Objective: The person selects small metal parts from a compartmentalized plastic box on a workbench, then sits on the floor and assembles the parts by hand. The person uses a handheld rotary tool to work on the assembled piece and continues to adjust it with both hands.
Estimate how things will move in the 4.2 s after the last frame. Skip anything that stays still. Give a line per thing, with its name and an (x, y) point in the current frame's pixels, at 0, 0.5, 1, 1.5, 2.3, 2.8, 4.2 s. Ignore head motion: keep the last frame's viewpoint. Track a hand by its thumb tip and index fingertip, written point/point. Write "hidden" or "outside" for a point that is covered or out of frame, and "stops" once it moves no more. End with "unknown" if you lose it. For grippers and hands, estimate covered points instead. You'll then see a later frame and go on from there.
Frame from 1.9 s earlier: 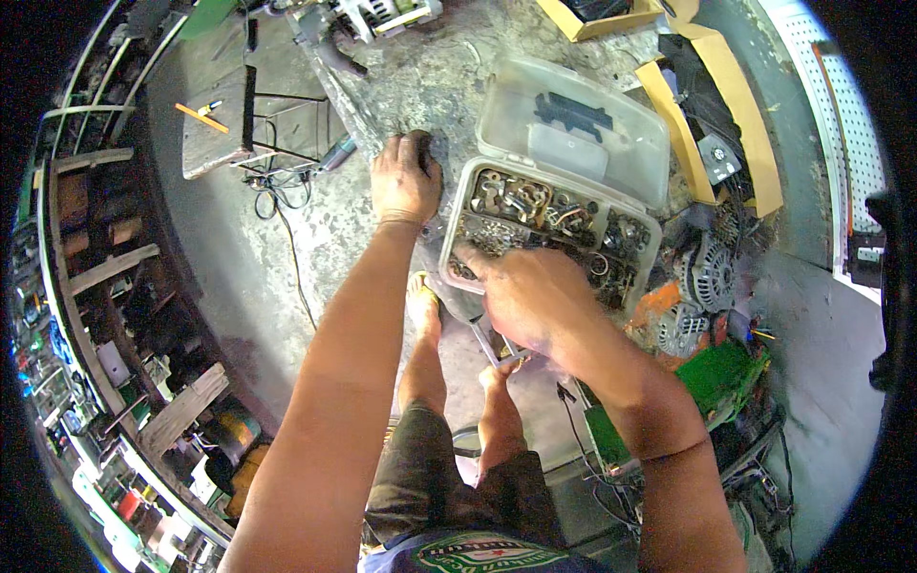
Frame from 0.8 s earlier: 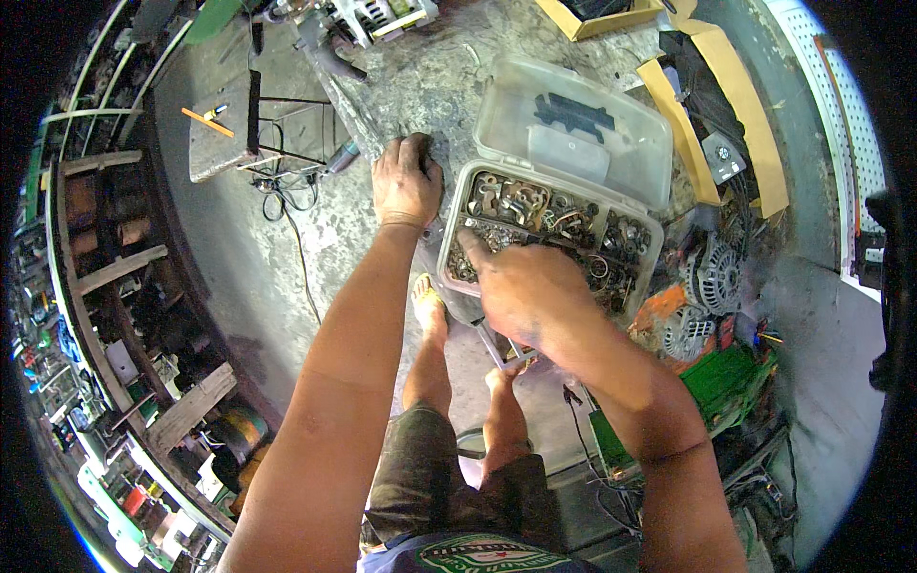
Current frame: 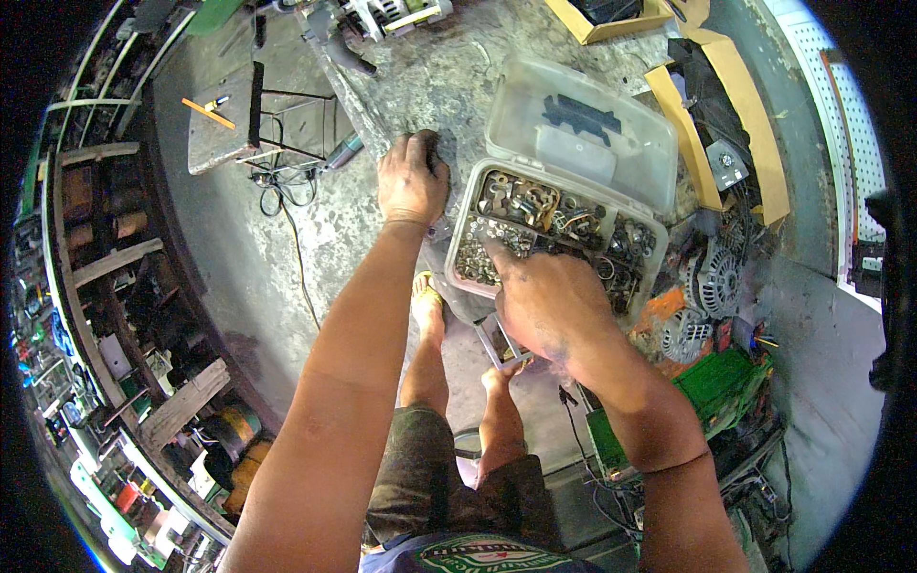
left hand: (434, 157)/(430, 135) (435, 159)/(432, 137) (439, 161)/(432, 136) (439, 163)/(431, 136) (439, 161)/(430, 135) (438, 160)/(431, 135) outside/(635, 562)
right hand: (515, 295)/(498, 243) (516, 310)/(495, 260) (515, 292)/(503, 243) (508, 284)/(492, 240) (493, 250)/(493, 242) (489, 251)/(495, 244) outside

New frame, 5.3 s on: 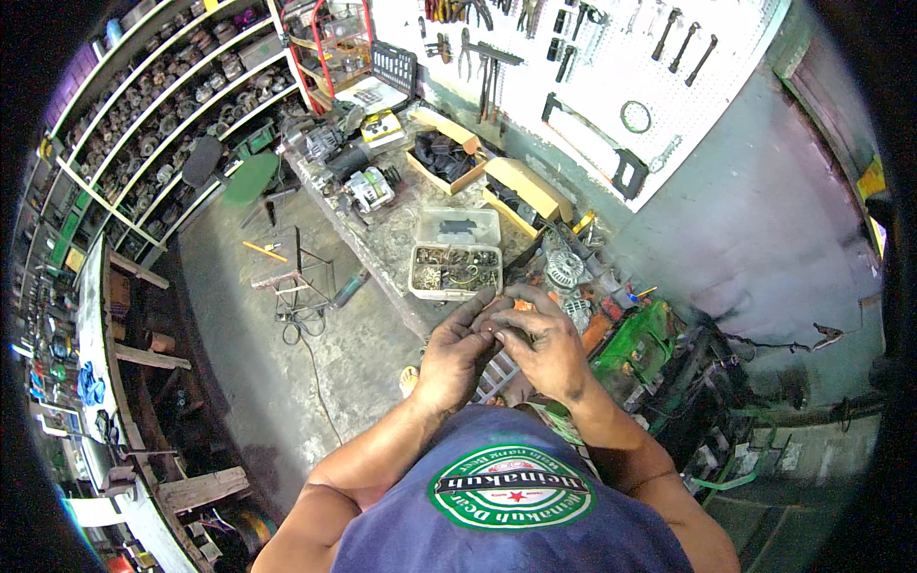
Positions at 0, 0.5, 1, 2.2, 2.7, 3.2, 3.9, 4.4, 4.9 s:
small metal nut: (493, 331) (471, 339) hidden hidden hidden hidden hidden hidden hidden
left hand: (493, 331)/(493, 291) (470, 338)/(474, 300) (465, 364)/(454, 329) (391, 283)/(388, 281) (402, 263)/(400, 257) stops
right hand: (502, 335)/(494, 316) (482, 344)/(475, 324) (471, 370)/(463, 352) (440, 302)/(442, 281) (438, 309)/(434, 294) (433, 312)/(430, 294) (431, 306)/(430, 286) (433, 311)/(440, 289) (432, 310)/(442, 292)

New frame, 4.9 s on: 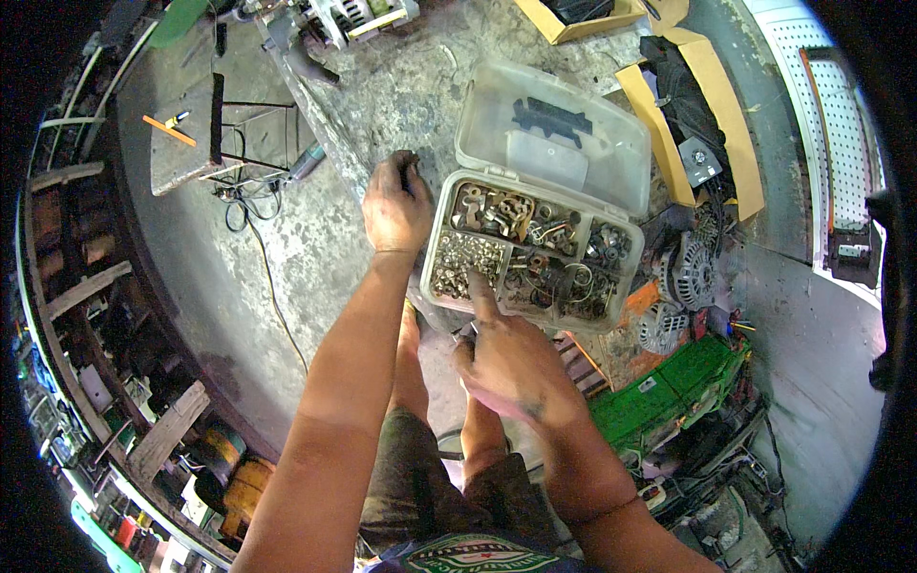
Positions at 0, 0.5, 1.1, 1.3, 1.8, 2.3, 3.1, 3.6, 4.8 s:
right hand: (469, 348)/(492, 281) (456, 343)/(471, 271) (470, 335)/(486, 270) (474, 332)/(488, 267) (479, 332)/(486, 265) (481, 349)/(501, 284) (486, 358)/(487, 297) (487, 344)/(484, 276) (500, 344)/(488, 301)

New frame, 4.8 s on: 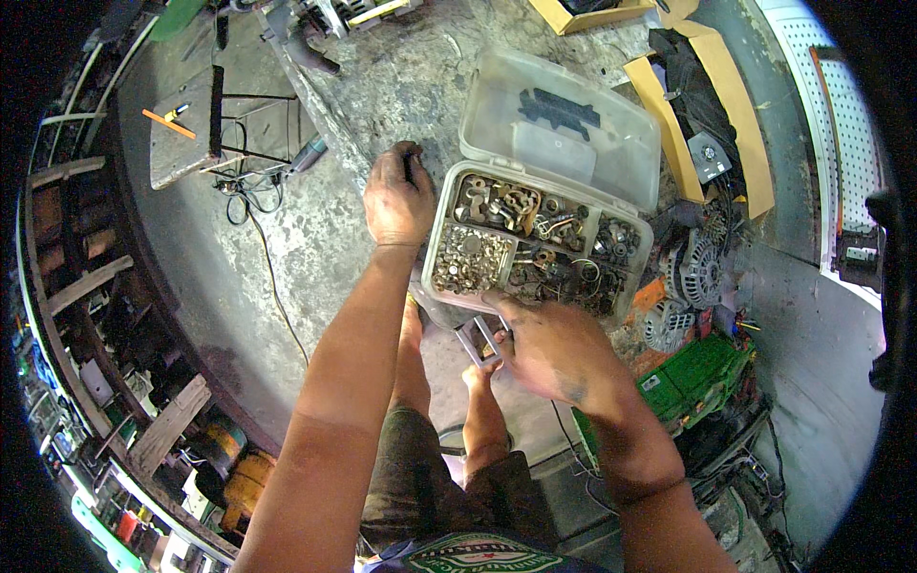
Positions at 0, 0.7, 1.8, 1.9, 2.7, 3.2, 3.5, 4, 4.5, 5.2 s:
right hand: (504, 342)/(491, 297) (512, 345)/(498, 291) (501, 337)/(493, 269) (512, 330)/(509, 260) (504, 337)/(502, 264) (503, 342)/(498, 276) (473, 340)/(461, 274) (501, 345)/(505, 277) (495, 335)/(494, 271) (507, 311)/(498, 292)

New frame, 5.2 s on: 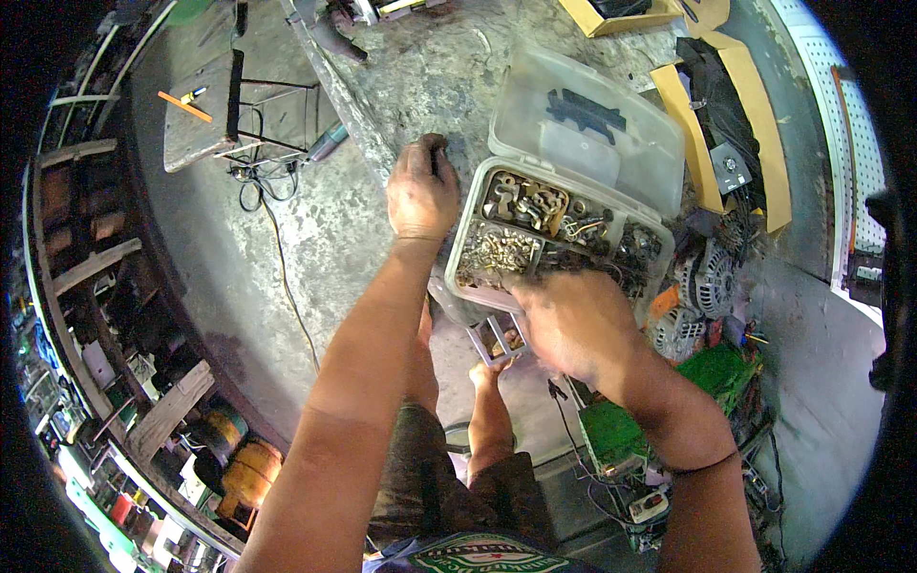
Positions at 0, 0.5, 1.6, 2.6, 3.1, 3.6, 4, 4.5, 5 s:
left hand: (439, 154)/(438, 140) (441, 157)/(439, 139) (445, 151)/(443, 138) outside unknown
right hand: (527, 311)/(518, 292) (502, 294)/(505, 285) (500, 292)/(506, 278) outside unknown

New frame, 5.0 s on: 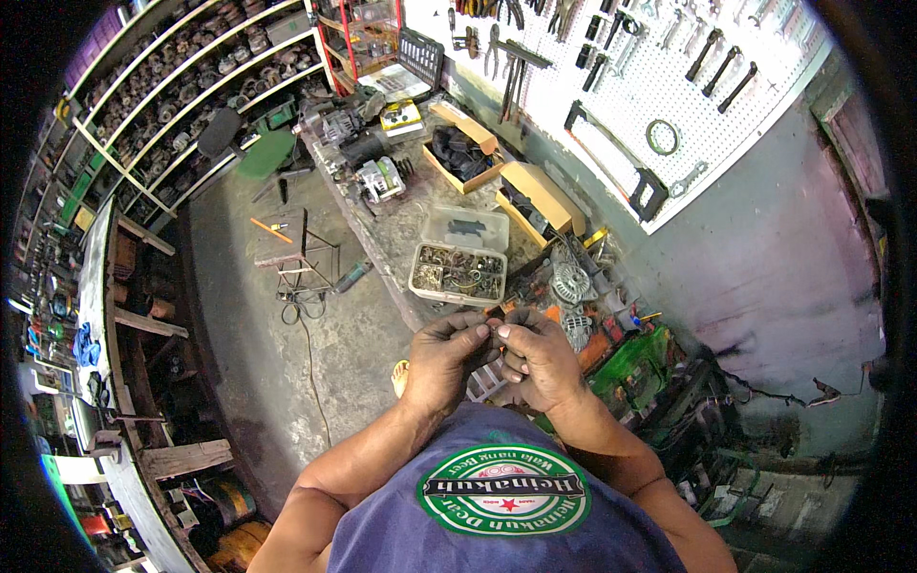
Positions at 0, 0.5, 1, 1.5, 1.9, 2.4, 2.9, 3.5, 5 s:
clear plastic compartment box: (460, 261) (460, 261) (460, 261) (460, 261) (460, 261) (468, 280) (469, 280) (448, 295) hidden
left hand: (482, 326)/(488, 319) (488, 327)/(492, 319) (495, 335)/(495, 324) (491, 339)/(491, 327) (445, 352)/(447, 349) (360, 363)/(361, 361) (364, 346)/(365, 343) (404, 242)/(404, 240) unknown
right hand: (502, 329)/(502, 320) (505, 325)/(510, 330) (507, 335)/(512, 334) (502, 341)/(506, 337) (459, 350)/(462, 348) (502, 243)/(516, 253) (526, 290)/(534, 281) (470, 321)/(484, 304) (882, 262)/(887, 270)

